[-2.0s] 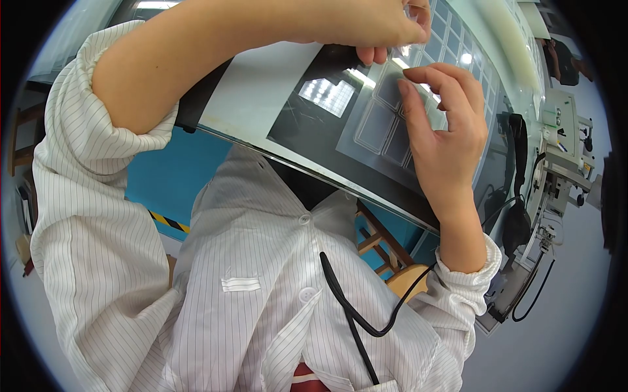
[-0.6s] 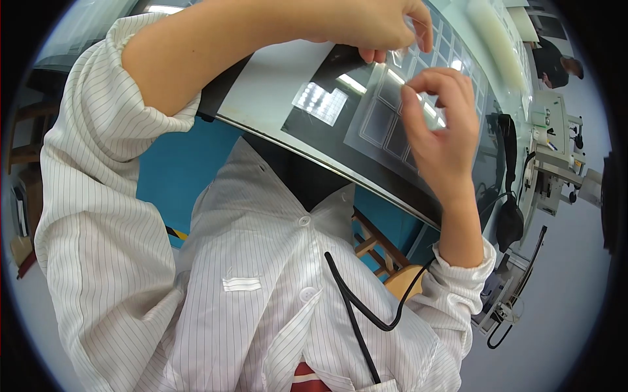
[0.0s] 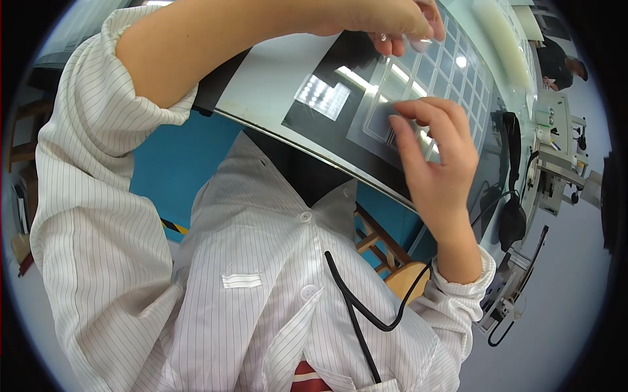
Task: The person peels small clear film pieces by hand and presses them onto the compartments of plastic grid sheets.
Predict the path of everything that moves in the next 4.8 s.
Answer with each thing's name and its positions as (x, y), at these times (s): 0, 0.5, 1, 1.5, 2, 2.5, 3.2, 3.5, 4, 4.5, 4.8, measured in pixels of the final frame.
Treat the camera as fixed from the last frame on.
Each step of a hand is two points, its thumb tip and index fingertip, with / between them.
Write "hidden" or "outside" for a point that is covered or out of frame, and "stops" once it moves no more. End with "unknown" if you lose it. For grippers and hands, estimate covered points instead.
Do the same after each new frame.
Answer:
clear plastic grid sheet: (428, 98) (428, 98) (428, 98) (428, 98) (428, 98) (428, 98) (461, 95) (442, 99) (425, 99) (424, 117) outside
bunch of small clear film pieces: (410, 41) (415, 55) (419, 56) (415, 61) outside hidden hidden hidden hidden hidden hidden
left hand: (436, 33)/(430, 37) (430, 44)/(429, 52) (431, 48)/(430, 55) (421, 59)/(422, 70) (451, 10)/outside unknown
right hand: (398, 122)/(404, 111) (407, 111)/(413, 103) (409, 111)/(414, 102) (457, 94)/(460, 90) (487, 82)/(499, 74) (503, 121)/(507, 102) (503, 118)/(498, 102) (485, 119)/(477, 99) (466, 128)/(463, 95) (473, 137)/(471, 108) (482, 41)/(471, 1)

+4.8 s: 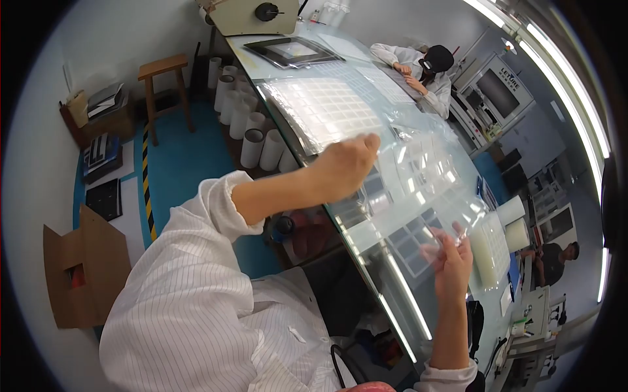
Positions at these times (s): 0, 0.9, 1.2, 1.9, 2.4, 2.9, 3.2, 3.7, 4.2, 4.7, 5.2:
clear plastic grid sheet: (407, 196) (323, 110) (336, 111) stops
left hand: (374, 158)/(364, 151) (286, 78)/(280, 74) (357, 106)/(354, 102) (421, 223)/(421, 222) (418, 217)/(418, 215) (421, 219)/(419, 218) (419, 220)/(418, 218) (419, 220)/(417, 220) (418, 224)/(420, 223) stops
right hand: (447, 235)/(450, 222) (428, 248)/(438, 234) (435, 259)/(446, 254) (431, 260)/(441, 253) (431, 263)/(440, 255) (431, 265)/(441, 255) (431, 265)/(441, 255) (431, 265)/(440, 256) (431, 264)/(443, 255) (480, 243)/(492, 237) (476, 243)/(488, 238)

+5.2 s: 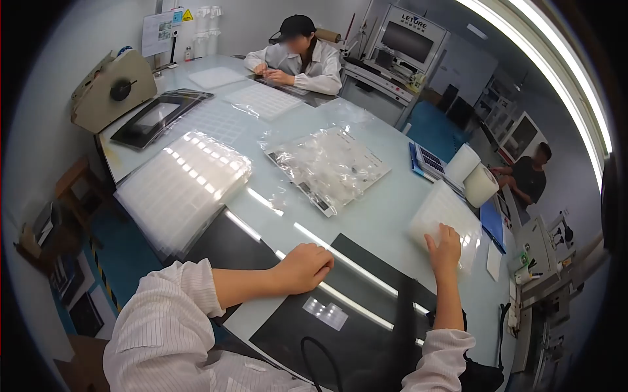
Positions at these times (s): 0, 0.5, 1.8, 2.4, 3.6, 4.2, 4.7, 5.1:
batch of clear plastic grid sheets: (448, 223) (457, 225) (373, 321) (355, 324) (348, 323) stops
left hand: (327, 270)/(327, 268) (325, 272)/(328, 270) (342, 264)/(340, 271) (331, 277)/(341, 264) (401, 295)/(410, 290) stops
right hand: (427, 237)/(440, 224) (430, 230)/(440, 228) (338, 358)/(345, 343) (426, 295)/(426, 291) (414, 297)/(417, 297) stops

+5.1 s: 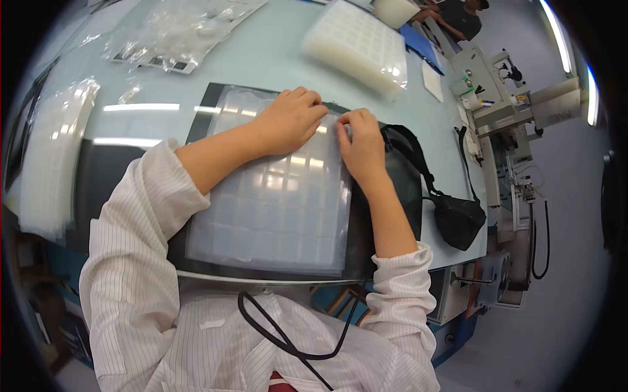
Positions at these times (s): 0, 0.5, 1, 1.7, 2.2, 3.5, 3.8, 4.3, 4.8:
left hand: (315, 123)/(324, 111) (297, 100)/(305, 103) (288, 104)/(287, 119) (276, 99)/(283, 107) (255, 104)/(272, 102) (247, 95)/(259, 90) (248, 103)/(264, 94) (251, 85)/(265, 87) (246, 85)/(258, 84)
right hand: (340, 125)/(344, 121) (327, 119)/(328, 111) (324, 121)/(328, 115) (306, 108)/(304, 107) (310, 116)/(310, 111) (289, 111)/(290, 106) (288, 112)/(290, 106) (277, 92)/(274, 90) (271, 106)/(272, 101)

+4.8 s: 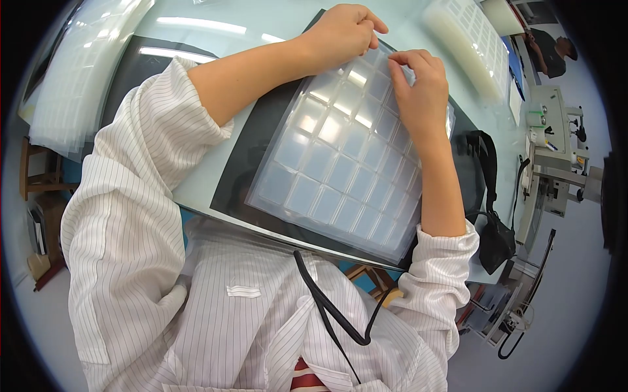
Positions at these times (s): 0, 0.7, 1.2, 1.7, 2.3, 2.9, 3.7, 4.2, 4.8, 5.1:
left hand: (370, 28)/(381, 33) (358, 12)/(371, 13) (358, 16)/(370, 22) (357, 4)/(363, 15) (345, 3)/(355, 5) (394, 21)/(381, 32) (379, 16)/(377, 30) (377, 17)/(376, 29) (407, 45)/(389, 64) (383, 31)/(385, 46)
right hand: (392, 62)/(394, 58) (376, 51)/(376, 44) (376, 48)/(379, 43) (357, 38)/(357, 32) (356, 37)/(357, 32) (382, 30)/(385, 27) (358, 65)/(364, 60) (351, 68)/(355, 59) (392, 69)/(393, 65) (374, 76)/(376, 71)

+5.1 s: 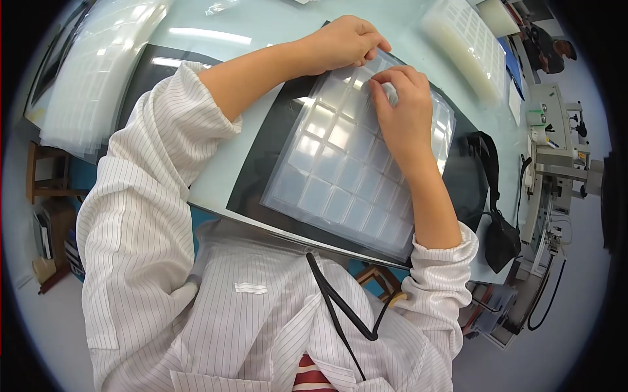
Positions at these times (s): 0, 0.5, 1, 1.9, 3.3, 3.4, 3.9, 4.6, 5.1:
left hand: (379, 40)/(383, 54) (376, 40)/(391, 41) (398, 58)/(396, 69) (404, 75)/(397, 83) (410, 84)/(417, 88) (427, 87)/(418, 87) (429, 98)/(435, 100) (428, 94)/(428, 92) (449, 109)/(439, 110)
right hand: (372, 83)/(374, 78) (378, 75)/(382, 70) (393, 95)/(396, 91) (405, 102)/(408, 96) (423, 111)/(426, 106) (422, 111)/(426, 106) (436, 116)/(437, 112) (429, 114)/(434, 112) (442, 129)/(446, 122)

